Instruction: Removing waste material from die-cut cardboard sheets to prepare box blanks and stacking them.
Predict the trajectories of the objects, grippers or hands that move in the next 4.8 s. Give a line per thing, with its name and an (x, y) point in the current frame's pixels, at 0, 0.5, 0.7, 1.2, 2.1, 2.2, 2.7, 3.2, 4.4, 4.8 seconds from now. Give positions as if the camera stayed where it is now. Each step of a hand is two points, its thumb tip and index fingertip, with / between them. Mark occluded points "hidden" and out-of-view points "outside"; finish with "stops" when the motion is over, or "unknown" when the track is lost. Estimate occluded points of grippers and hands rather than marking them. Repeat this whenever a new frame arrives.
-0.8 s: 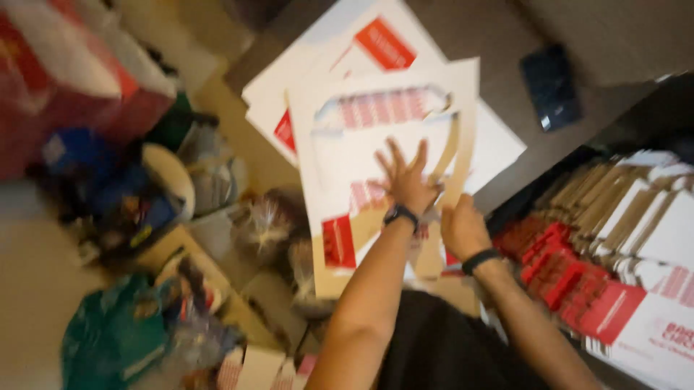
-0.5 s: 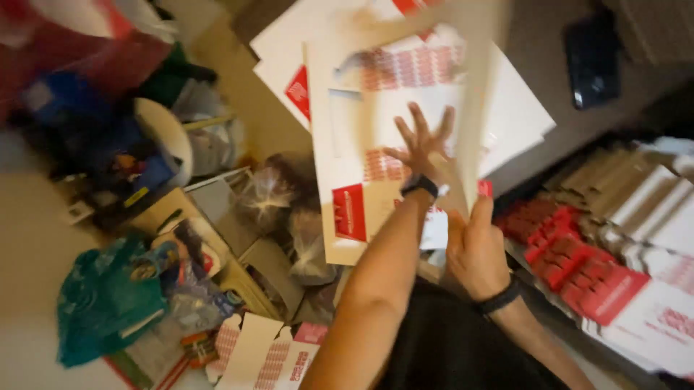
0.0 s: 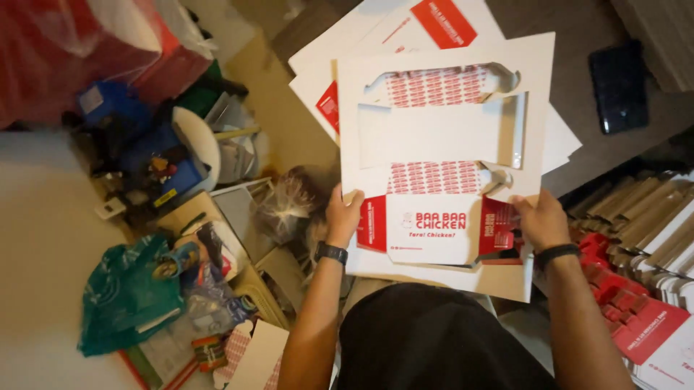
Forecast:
stack of red and white printed box blanks: (439, 165) (447, 167) (444, 165) (440, 161) (456, 158) (461, 154) (456, 156) (457, 153) (448, 152) (451, 163)
white cardboard waste frames: (351, 163) (365, 158) (361, 156) (358, 151) (379, 155) (378, 152) (374, 158) (375, 158) (357, 170) (365, 180)
left hand: (361, 191)/(346, 185) (378, 179)/(366, 184) (374, 178)/(360, 182) (372, 165)/(359, 170) (387, 174)/(373, 181) (388, 172)/(373, 180) (385, 194)/(371, 199) (388, 194)/(377, 200) (392, 198)/(384, 206) (388, 206)/(386, 215)
right hand: (511, 198)/(523, 196) (384, 165)/(388, 186) (380, 165)/(387, 189) (377, 183)/(390, 201) (389, 181)/(395, 194) (392, 182)/(395, 190) (391, 222)/(402, 227) (397, 214)/(403, 224) (518, 181)/(537, 149) (514, 188)/(516, 144)

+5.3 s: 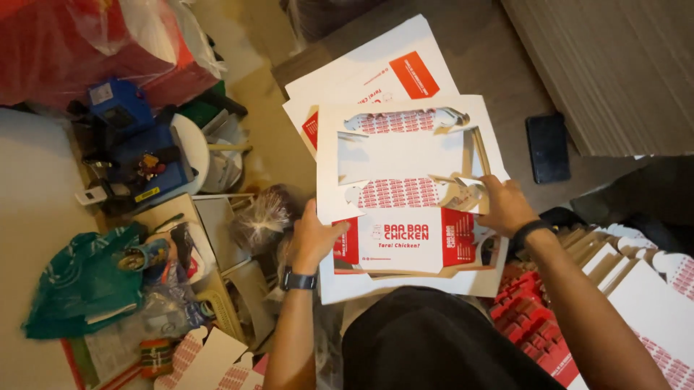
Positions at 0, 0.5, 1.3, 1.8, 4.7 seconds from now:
stack of red and white printed box blanks: (407, 186) (393, 204) (386, 178) (386, 178) (406, 170)
white cardboard waste frames: (327, 193) (334, 198) (293, 99) (438, 24) (637, 36)
left hand: (350, 225)/(323, 202) (333, 239)/(342, 206) (274, 217)/(290, 159) (466, 97)/(498, 50) (357, 207)/(325, 204)
right hand: (476, 219)/(478, 180) (479, 249)/(477, 210) (584, 273)/(636, 188) outside unknown

